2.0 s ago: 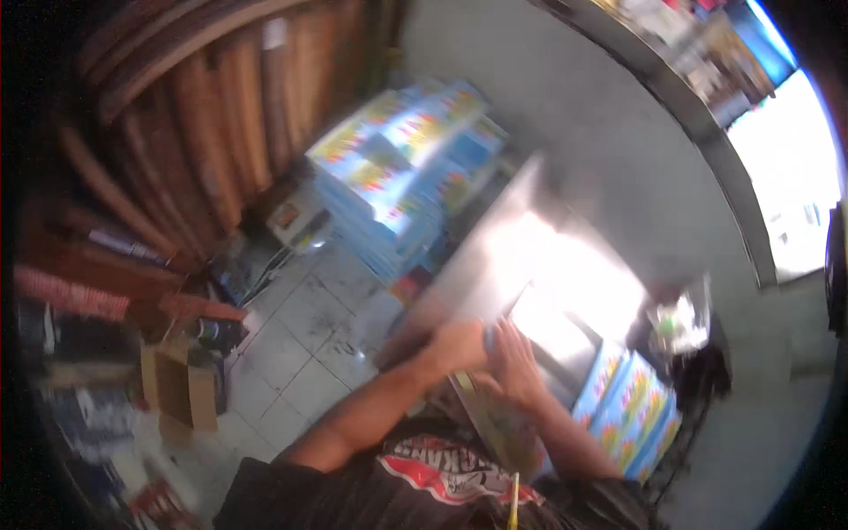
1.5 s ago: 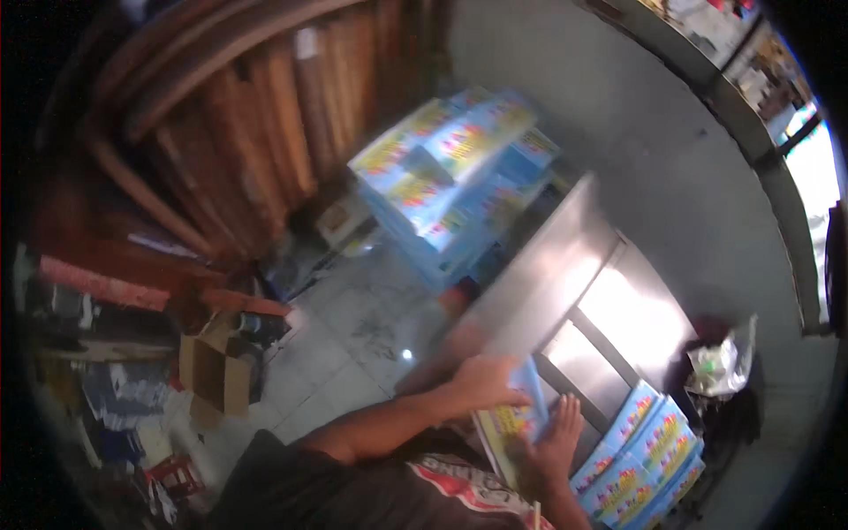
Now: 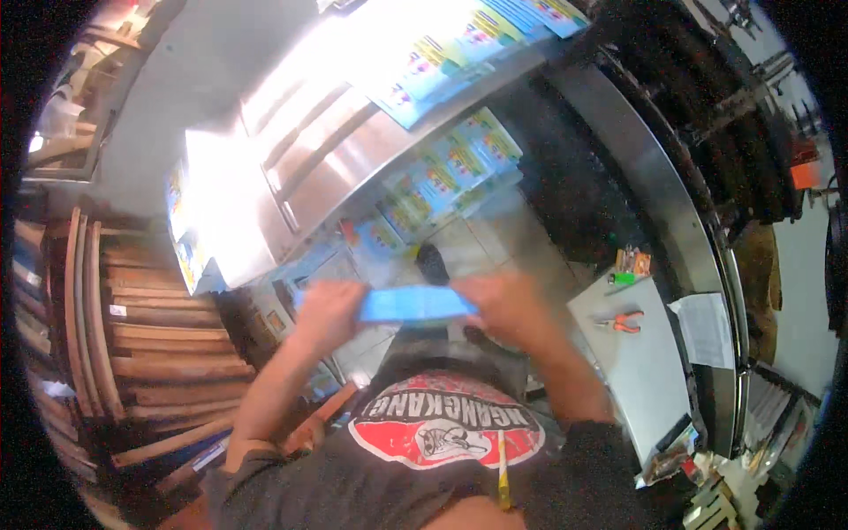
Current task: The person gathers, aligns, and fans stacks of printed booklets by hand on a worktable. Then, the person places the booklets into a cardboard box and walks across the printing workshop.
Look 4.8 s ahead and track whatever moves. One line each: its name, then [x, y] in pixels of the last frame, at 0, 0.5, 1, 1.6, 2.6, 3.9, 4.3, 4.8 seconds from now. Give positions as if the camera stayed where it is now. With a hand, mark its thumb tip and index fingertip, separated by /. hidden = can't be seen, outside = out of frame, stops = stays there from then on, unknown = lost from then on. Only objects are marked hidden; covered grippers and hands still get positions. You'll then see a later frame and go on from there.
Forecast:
stack of blue printed booklets: [404, 305] [430, 346] [401, 275] [385, 219] [393, 207] hidden hidden hidden
stack of blue printed booklets: hidden hidden hidden hidden hidden [417, 30] [418, 26] [329, 121]
left hand: [374, 316]/[361, 294] [432, 356]/[434, 337] [381, 285]/[375, 277] [345, 247]/[334, 234] [360, 241]/[358, 246] [368, 94]/[363, 97] [388, 72]/[392, 76] [318, 140]/[325, 137]
right hand: [459, 314]/[457, 289] [479, 361]/[481, 350] [426, 288]/[418, 289] [391, 222]/[395, 219] [404, 236]/[408, 229] [438, 100]/[455, 75] [413, 90]/[427, 47] [411, 96]/[418, 45]

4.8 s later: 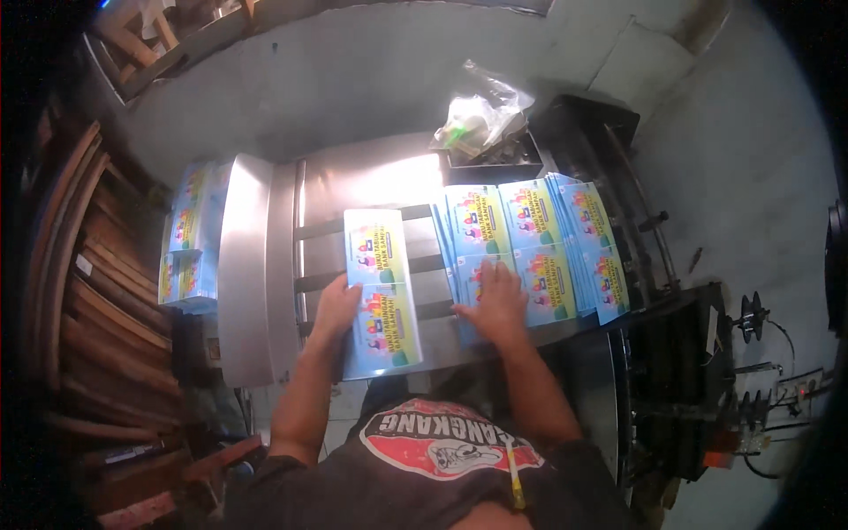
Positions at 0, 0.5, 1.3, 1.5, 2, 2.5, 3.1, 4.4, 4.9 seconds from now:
stack of blue printed booklets: [382, 289] [390, 291] [375, 269] [378, 287] [380, 288] [383, 290] [378, 289] [384, 292] [434, 293]
left hand: [358, 286]/[364, 281] [375, 292]/[378, 284] [372, 288]/[384, 287] [373, 293]/[369, 273] [373, 290]/[377, 281] [375, 289]/[377, 281] [372, 286]/[376, 278] [371, 277]/[380, 270] [423, 286]/[419, 273]
right hand: [460, 307]/[492, 262] [470, 299]/[484, 271] [387, 330]/[396, 304] [455, 293]/[476, 266] [432, 293]/[461, 270] [446, 293]/[450, 285] [458, 295]/[494, 259] [481, 274]/[480, 265] [518, 282]/[530, 265]

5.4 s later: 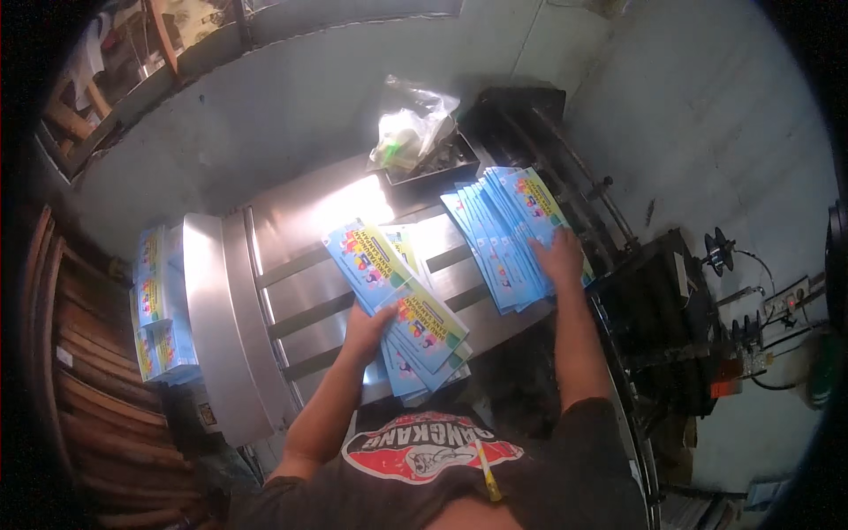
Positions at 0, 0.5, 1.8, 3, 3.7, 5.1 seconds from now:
stack of blue printed booklets: [401, 305] [404, 301] [425, 279] [449, 314] [409, 326] [412, 335]
left hand: [395, 306]/[386, 290] [400, 305]/[389, 287] [404, 298]/[407, 286] [414, 360]/[427, 297] [276, 343]/[302, 305] [312, 334]/[334, 336]
right hand: [529, 243]/[560, 223] [517, 230]/[535, 223] [473, 262]/[465, 254] [494, 256]/[486, 245] [513, 253]/[465, 247] [468, 203]/[457, 195]

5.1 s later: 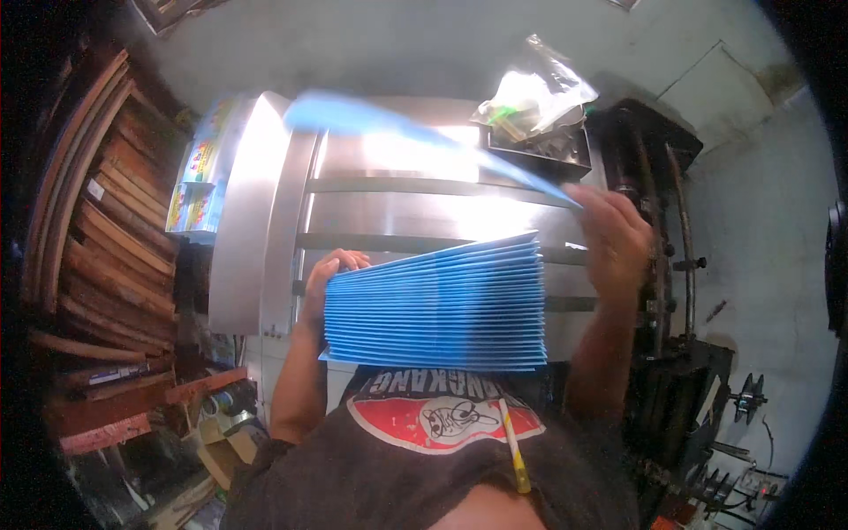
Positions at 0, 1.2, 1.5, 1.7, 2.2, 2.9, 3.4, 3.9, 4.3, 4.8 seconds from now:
left hand: [336, 261]/[357, 272] [318, 256]/[359, 250] [320, 251]/[359, 246] [319, 254]/[357, 250] [318, 251]/[356, 250] [306, 270]/[342, 249] [306, 267]/[340, 241] [338, 262]/[349, 260] [348, 276]/[361, 255] [350, 279]/[362, 256]
right hand: [562, 211]/[556, 197] [555, 264]/[518, 250] [554, 262]/[518, 248] [554, 264]/[517, 252] [552, 259]/[516, 248] [558, 282]/[528, 251] [560, 282]/[531, 255] [536, 266]/[523, 265] [530, 271]/[531, 245] [479, 275]/[479, 268]

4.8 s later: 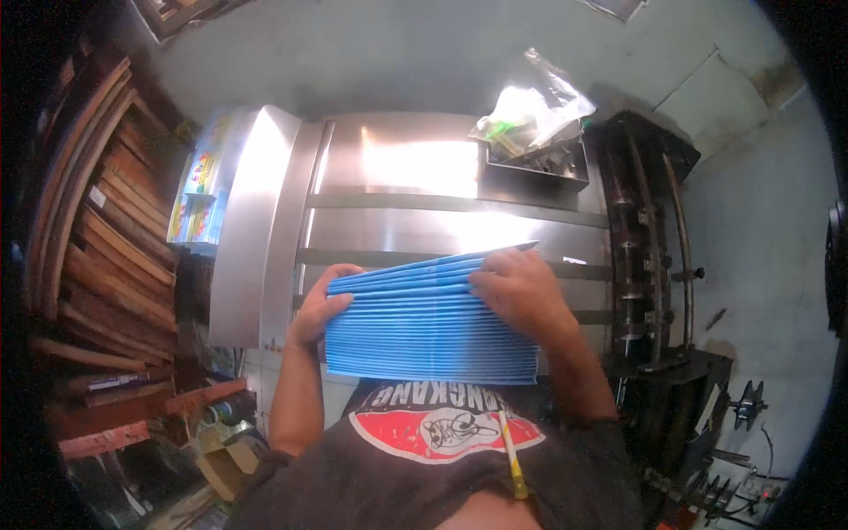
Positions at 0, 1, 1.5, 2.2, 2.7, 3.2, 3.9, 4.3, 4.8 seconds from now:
stack of blue printed booklets: [432, 322] [434, 330] [432, 332] [433, 341] [433, 338] [436, 327] [438, 323] [437, 339] [436, 352]
left hand: [350, 297]/[361, 273] [306, 263]/[351, 260] [341, 289]/[364, 291] [350, 311]/[364, 310] [345, 300]/[357, 296] [316, 261]/[359, 263] [306, 281]/[345, 264] [316, 316]/[345, 286] [350, 402]/[339, 307]
right hand: [477, 292]/[477, 285] [519, 245]/[522, 236] [483, 210]/[484, 204] [453, 210]/[440, 196] [448, 263]/[446, 236] [549, 247]/[512, 244] [566, 301]/[531, 281] [553, 343]/[533, 299] [519, 420]/[541, 317]

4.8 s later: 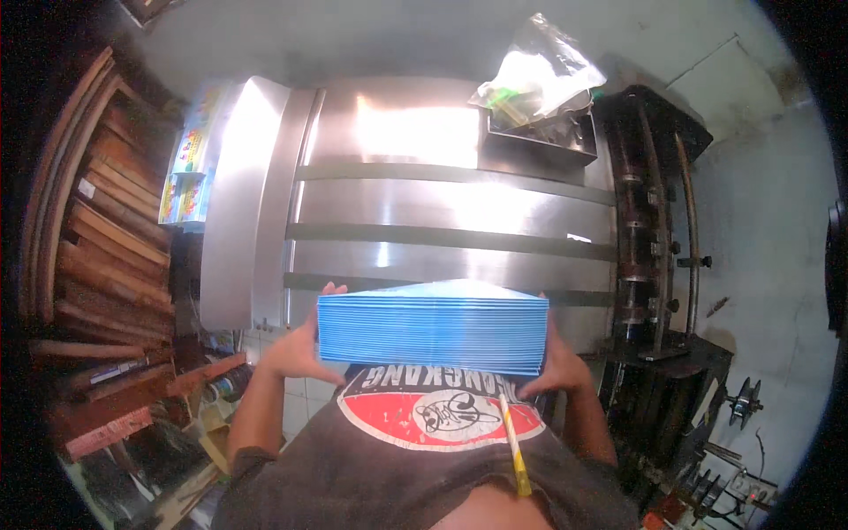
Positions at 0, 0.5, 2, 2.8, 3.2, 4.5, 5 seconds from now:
stack of blue printed booklets: [432, 330] [433, 305] [429, 326] [440, 325] [432, 325] [436, 326] [435, 332]
left hand: [345, 382]/[331, 283] [358, 330]/[330, 275] [345, 266]/[398, 286] [389, 298]/[398, 299] [375, 294]/[376, 294] [308, 304]/[331, 258] [337, 383]/[335, 275]
right hand: [516, 400]/[542, 294] [498, 335]/[536, 275] [483, 292]/[481, 287] [503, 174]/[505, 168] [486, 248]/[488, 239] [553, 322]/[534, 273] [525, 383]/[545, 283]

